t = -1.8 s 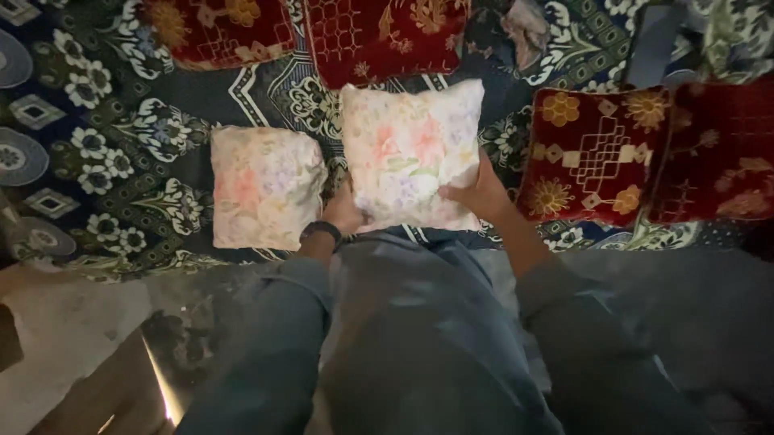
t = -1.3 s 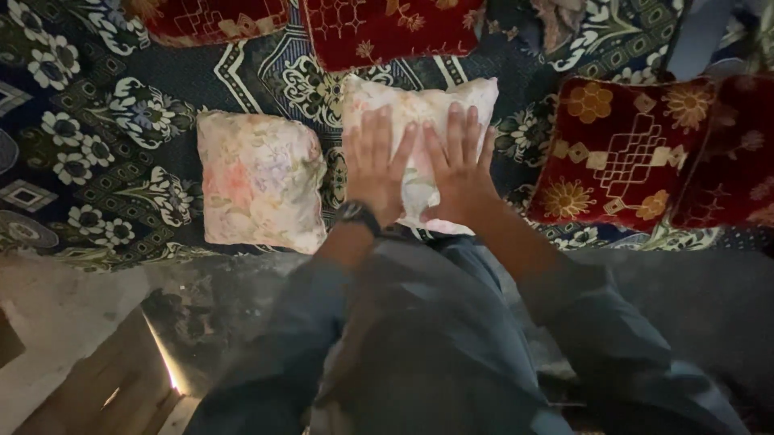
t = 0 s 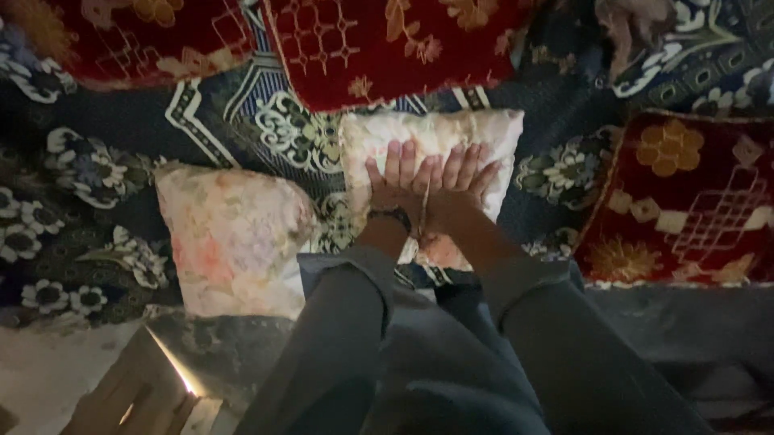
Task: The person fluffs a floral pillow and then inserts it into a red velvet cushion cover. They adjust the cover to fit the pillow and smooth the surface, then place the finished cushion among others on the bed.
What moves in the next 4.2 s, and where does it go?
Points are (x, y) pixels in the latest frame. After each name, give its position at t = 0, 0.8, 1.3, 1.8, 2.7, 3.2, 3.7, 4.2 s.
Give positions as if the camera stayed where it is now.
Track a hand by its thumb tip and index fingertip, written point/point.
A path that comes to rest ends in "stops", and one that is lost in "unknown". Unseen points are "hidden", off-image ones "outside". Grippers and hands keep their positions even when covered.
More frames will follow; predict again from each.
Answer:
large floral pillow: (428, 184) (416, 202) (464, 202) (433, 206) (424, 169) (420, 163) (420, 163) (413, 180)
left hand: (427, 231)/(427, 157) (331, 162)/(348, 181) (263, 194)/(318, 186) (373, 252)/(373, 228) (413, 213)/(415, 124) (419, 187)/(415, 114) (414, 152)/(415, 112) (359, 128)/(308, 105)
right hand: (423, 238)/(439, 160) (525, 168)/(496, 165) (653, 193)/(554, 169) (486, 276)/(526, 195) (425, 235)/(432, 131) (422, 213)/(424, 126) (421, 211)/(426, 122) (482, 151)/(530, 109)

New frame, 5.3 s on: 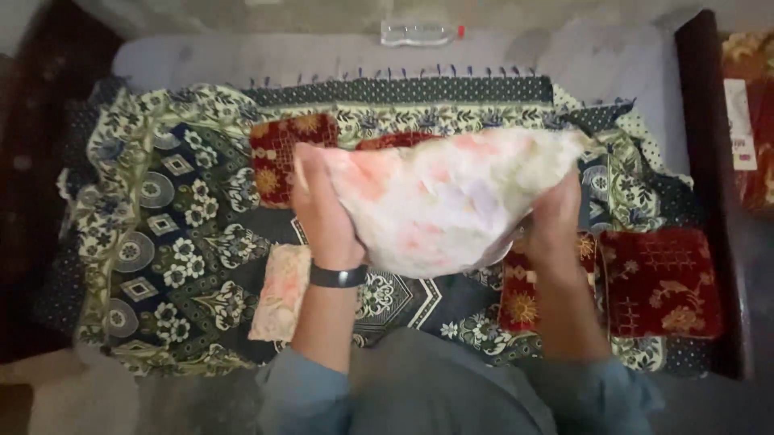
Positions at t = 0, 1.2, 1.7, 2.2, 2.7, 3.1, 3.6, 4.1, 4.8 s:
large floral pillow: (441, 199) (432, 142) (427, 110) (421, 126) (410, 122) (432, 122) (433, 152) (423, 172) (426, 177)
left hand: (306, 148)/(336, 151) (281, 136)/(337, 120) (286, 131)/(325, 113) (338, 136)/(315, 106) (331, 124)/(344, 114) (340, 126)/(344, 124) (328, 117)/(278, 84) (319, 121)/(306, 104) (332, 160)/(318, 108)
right hand: (550, 175)/(537, 146) (571, 103)/(526, 81) (512, 138)/(527, 121) (520, 125)/(527, 109) (478, 146)/(547, 87) (439, 202)/(412, 165) (494, 151)/(512, 119) (523, 133)/(514, 121) (563, 123)/(527, 110)

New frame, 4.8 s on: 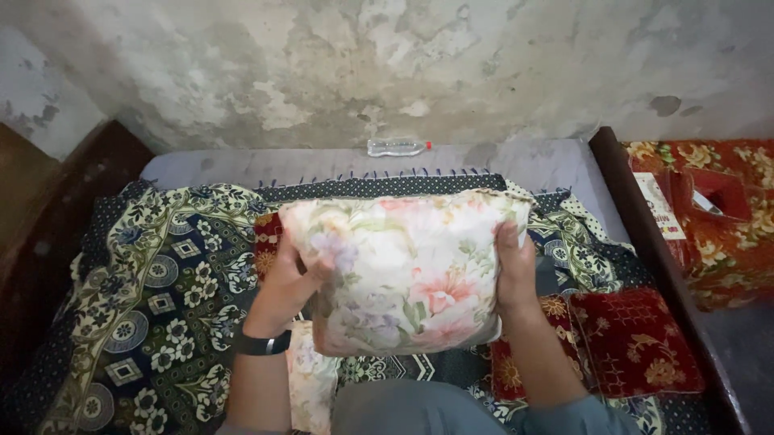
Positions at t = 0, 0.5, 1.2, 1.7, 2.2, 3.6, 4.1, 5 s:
large floral pillow: (409, 271) (390, 253) (384, 256) (422, 216) (405, 216) (408, 247) (451, 226) (423, 296)
left hand: (330, 257)/(318, 217) (316, 247)/(315, 222) (297, 232)/(302, 215) (350, 266)/(333, 225) (281, 239)/(314, 226) (337, 191)/(400, 177) (386, 222)/(365, 172) (369, 264)/(375, 276)
right hand: (512, 224)/(486, 216) (478, 236)/(501, 205) (470, 227)/(454, 227) (515, 204)/(502, 201) (493, 221)/(507, 207) (441, 272)/(431, 243) (481, 259)/(460, 247) (490, 280)/(463, 284)

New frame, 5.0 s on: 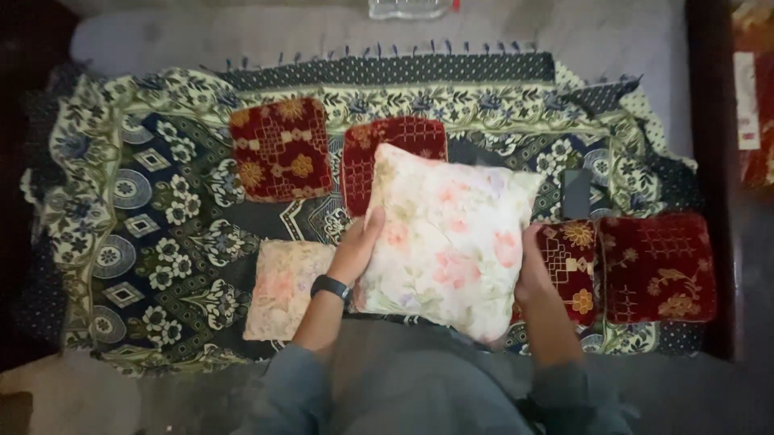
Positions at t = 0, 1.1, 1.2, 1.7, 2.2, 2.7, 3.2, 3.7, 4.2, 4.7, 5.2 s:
large floral pillow: (445, 242) (449, 259) (450, 257) (455, 246) (482, 226) (493, 234) (525, 215) (578, 164) (548, 167) (494, 150) (552, 113)
red velvet cushion cover: (389, 147) (389, 147) (413, 150) (418, 100) (455, 116) (559, 175) (507, 206) (423, 138) (331, 37) outside outside
left hand: (377, 210)/(384, 213) (374, 212)/(367, 219) (373, 210)/(358, 215) (392, 176)/(387, 169) (463, 227)/(476, 207) (509, 244)/(504, 233) (428, 110)/(423, 101) (335, 33)/(332, 24) outside outside (436, 83)/(480, 39)
right hand: (534, 222)/(495, 218) (477, 253)/(473, 253) (479, 252)/(474, 252) (485, 242)/(478, 240) (500, 220)/(485, 217) (555, 212)/(527, 189) (556, 211)/(525, 189) (621, 192)/(611, 171) (659, 210)/(664, 128) (607, 169)/(576, 115) (638, 154)/(590, 96)

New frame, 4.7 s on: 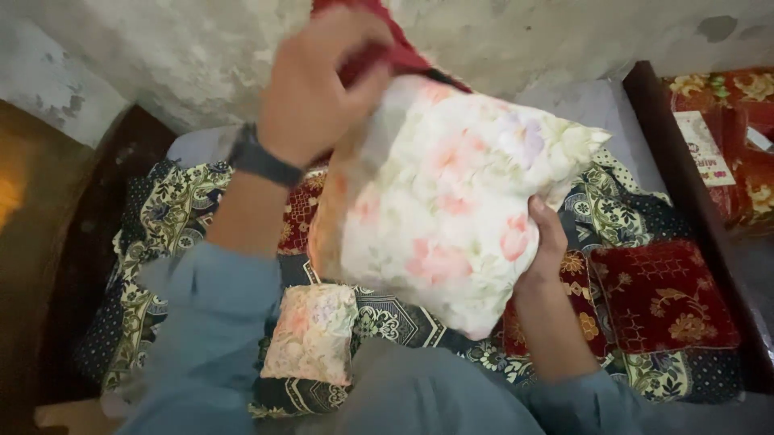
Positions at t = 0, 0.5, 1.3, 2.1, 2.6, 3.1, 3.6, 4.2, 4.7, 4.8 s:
large floral pillow: (445, 199) (484, 166) (483, 156) (507, 156) (484, 149) (487, 148) (495, 154) (501, 149) (493, 150) (494, 150)
red velvet cushion cover: (385, 48) (410, 43) (395, 36) (397, 76) (431, 45) (451, 29) (472, 42) (464, 37) (437, 42) (436, 46)
left hand: (378, 64)/(375, 40) (359, 131)/(374, 97) (365, 128)/(352, 107) (453, 205)/(406, 56) (313, 144)/(281, 116) (297, 166)/(297, 136) (313, 138)/(305, 112) (316, 139)/(316, 117) (322, 138)/(305, 132) (307, 131)/(301, 131)
right hand: (534, 204)/(510, 170) (552, 187)/(515, 154) (547, 183)/(530, 126) (546, 172)/(542, 139) (567, 187)/(549, 130) (591, 172)/(557, 129) (601, 167)/(567, 119) (610, 164)/(575, 125) (608, 162)/(562, 115) (604, 162)/(562, 111)

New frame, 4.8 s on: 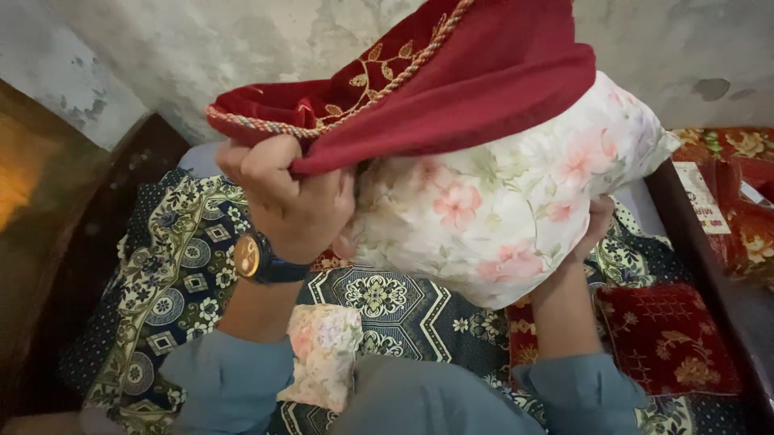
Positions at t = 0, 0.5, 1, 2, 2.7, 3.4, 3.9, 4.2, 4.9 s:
large floral pillow: (498, 181) (506, 171) (516, 179) (474, 196) (414, 190) (431, 203) (427, 204) (412, 213) (423, 196)
red velvet cushion cover: (453, 85) (432, 79) (449, 96) (425, 104) (365, 109) (403, 133) (398, 128) (392, 129) (372, 151)
left hand: (337, 150)/(335, 149) (336, 179)/(346, 148) (370, 216)/(363, 188) (355, 196)/(344, 186) (372, 195)/(333, 173) (392, 214)/(377, 173) (385, 191)/(386, 164) (392, 201)/(404, 178) (394, 239)/(401, 225)
right hand: (600, 197)/(561, 149) (602, 189)/(560, 146) (606, 184)/(559, 146) (545, 219)/(499, 176) (519, 213)/(563, 194) (378, 266)/(433, 208) (395, 253)/(417, 196) (395, 250)/(409, 196) (397, 234)/(412, 179)

